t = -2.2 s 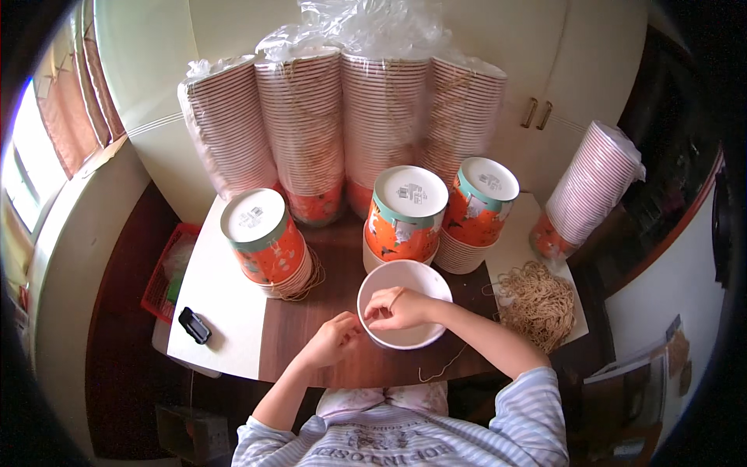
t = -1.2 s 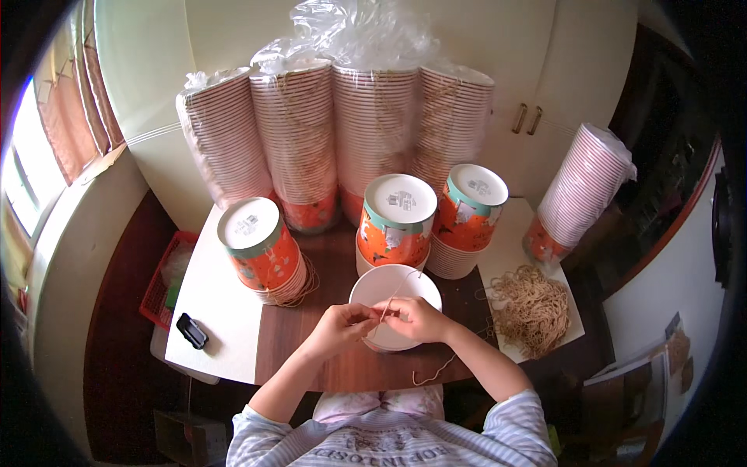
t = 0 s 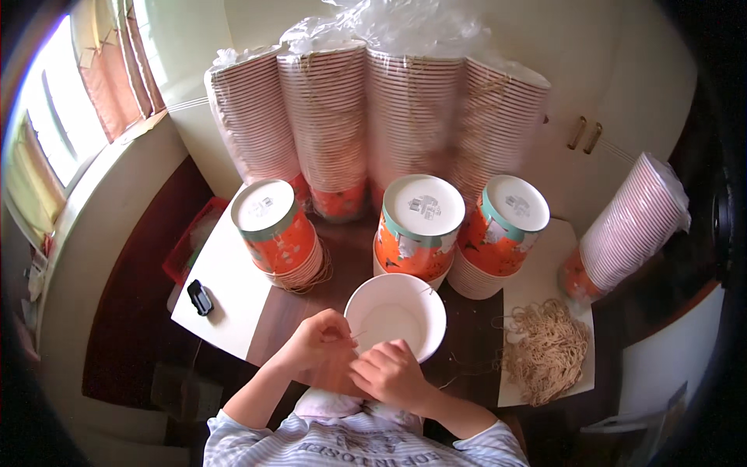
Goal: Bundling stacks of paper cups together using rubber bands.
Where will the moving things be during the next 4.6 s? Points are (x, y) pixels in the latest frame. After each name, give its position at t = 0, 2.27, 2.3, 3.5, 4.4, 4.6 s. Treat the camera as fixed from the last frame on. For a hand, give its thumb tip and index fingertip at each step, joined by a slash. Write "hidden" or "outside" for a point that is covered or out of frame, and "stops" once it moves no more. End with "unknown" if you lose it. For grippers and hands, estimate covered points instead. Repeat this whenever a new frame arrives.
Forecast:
piece of tan twine: (357, 341) (403, 315) (403, 315) (405, 316) (411, 325) (411, 326)
left hand: (352, 342)/(345, 334) (352, 348)/(355, 333) (351, 348)/(355, 332) (353, 350)/(352, 344) (342, 330)/(339, 331) (344, 335)/(340, 332)
right hand: (358, 372)/(359, 364) (360, 344)/(366, 335) (360, 344)/(366, 335) (365, 341)/(365, 338) stops

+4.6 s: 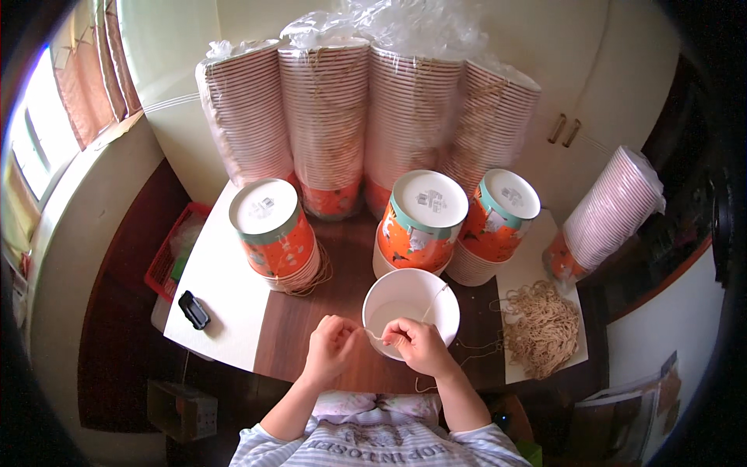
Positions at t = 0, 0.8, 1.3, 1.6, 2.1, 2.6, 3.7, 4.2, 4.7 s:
orange printed paper bucket: (411, 313) (411, 313) (402, 320) (405, 320) (400, 314) (399, 312) (404, 309) (354, 368) (246, 194)
piece of tan twine: (425, 315) (423, 305) (433, 319) (420, 331) (425, 326) (429, 324) (428, 311) (374, 307) hidden
left hand: (359, 333)/(353, 330) (377, 343)/(370, 341) (363, 349)/(362, 345) (364, 355)/(361, 352) (372, 364)/(375, 359) (369, 353)/(374, 354) (373, 346)/(367, 347) (296, 340)/(306, 335) (221, 214)/(225, 210)
right hand: (385, 334)/(388, 335) (386, 329)/(393, 316) (400, 356)/(404, 351) (367, 390)/(363, 381) (378, 379)/(378, 370) (384, 377)/(383, 373) (410, 358)/(408, 345) (400, 302)/(394, 300) (314, 207)/(316, 190)

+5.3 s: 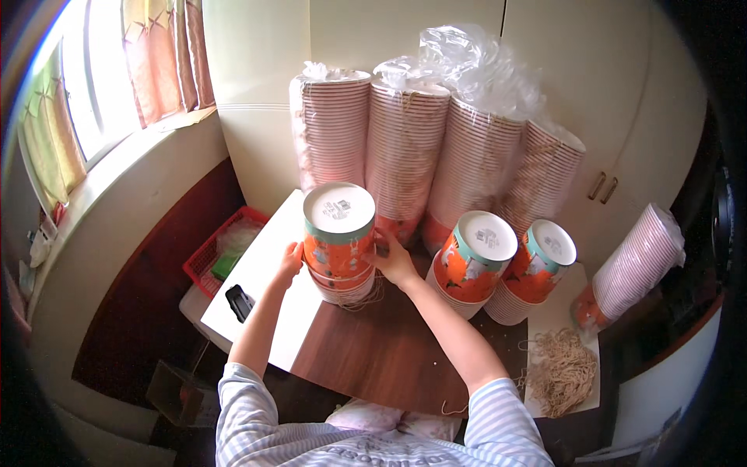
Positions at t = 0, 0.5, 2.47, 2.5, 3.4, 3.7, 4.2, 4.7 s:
orange printed paper bucket: (475, 256) (475, 256) (480, 256) (480, 255) (488, 231) stops
piece of tan twine: (454, 411) (454, 411) (488, 390) (489, 390) (508, 378) (524, 364) stops
left hand: (302, 241)/(306, 247) (305, 251)/(308, 259) (469, 274)/(474, 253) (472, 271)/(475, 252) (481, 228)/(476, 220) (483, 225)/(478, 219) (484, 229)/(482, 224) (490, 224)/(486, 220)
right hand: (363, 256)/(378, 227) (360, 265)/(376, 235) (434, 407)/(439, 406) (435, 405)/(439, 405) (458, 364)/(464, 360) (479, 302)/(483, 301) (475, 302)/(475, 297) (476, 302)/(476, 299)

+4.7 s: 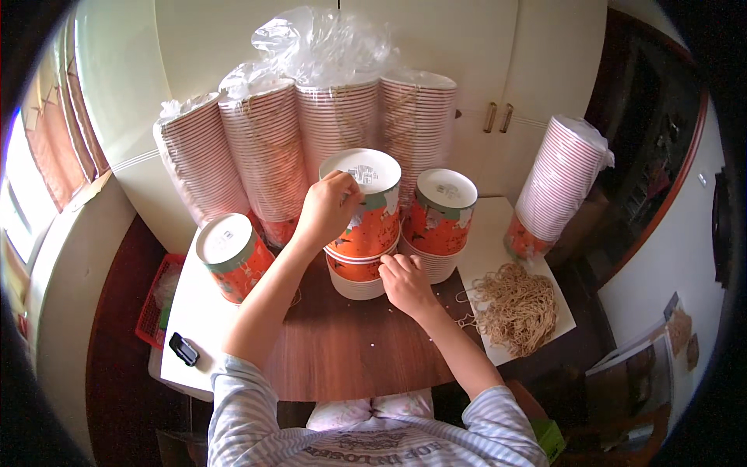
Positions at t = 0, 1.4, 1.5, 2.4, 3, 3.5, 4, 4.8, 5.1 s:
orange printed paper bucket: (363, 202) (352, 344) (355, 343) (383, 345) (391, 354) (379, 361) (379, 364) (387, 367) (386, 367)
piece of tan twine: (461, 320) (412, 308) (409, 315) hidden hidden (448, 323) (444, 323) (447, 317) (441, 316)
left hand: (358, 196)/(353, 193) (314, 339)/(334, 334) (317, 341)/(336, 337) (334, 356)/(352, 350) (360, 389)/(362, 380) (333, 335)/(338, 329) (357, 328)/(367, 321) (349, 318)/(350, 317) (355, 343)/(357, 331)
right hand: (386, 274)/(385, 270) (415, 313)/(416, 310) (414, 316)/(411, 314) (417, 305)/(413, 296) (398, 309)/(408, 307) (377, 320)/(391, 320) (374, 323)/(386, 321) (370, 327)/(379, 319) (377, 322)/(371, 313)

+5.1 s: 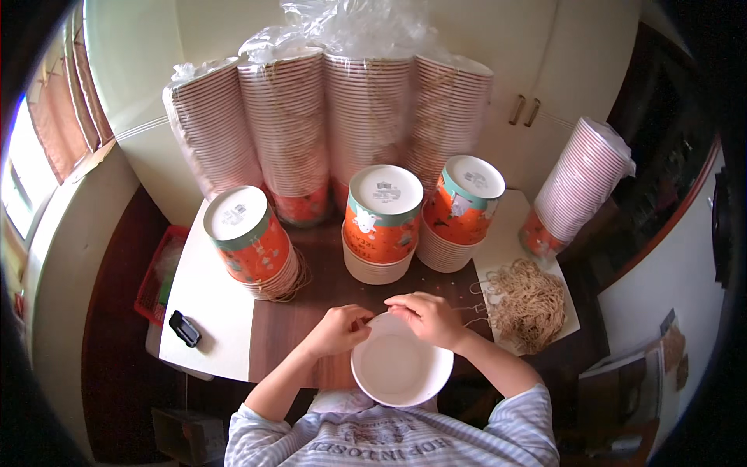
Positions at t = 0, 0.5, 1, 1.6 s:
orange printed paper bucket: (402, 357) (412, 348) stops
piece of tan twine: (462, 308) (440, 305) stops
right hand: (397, 310)/(391, 301) (383, 329)/(386, 321) stops

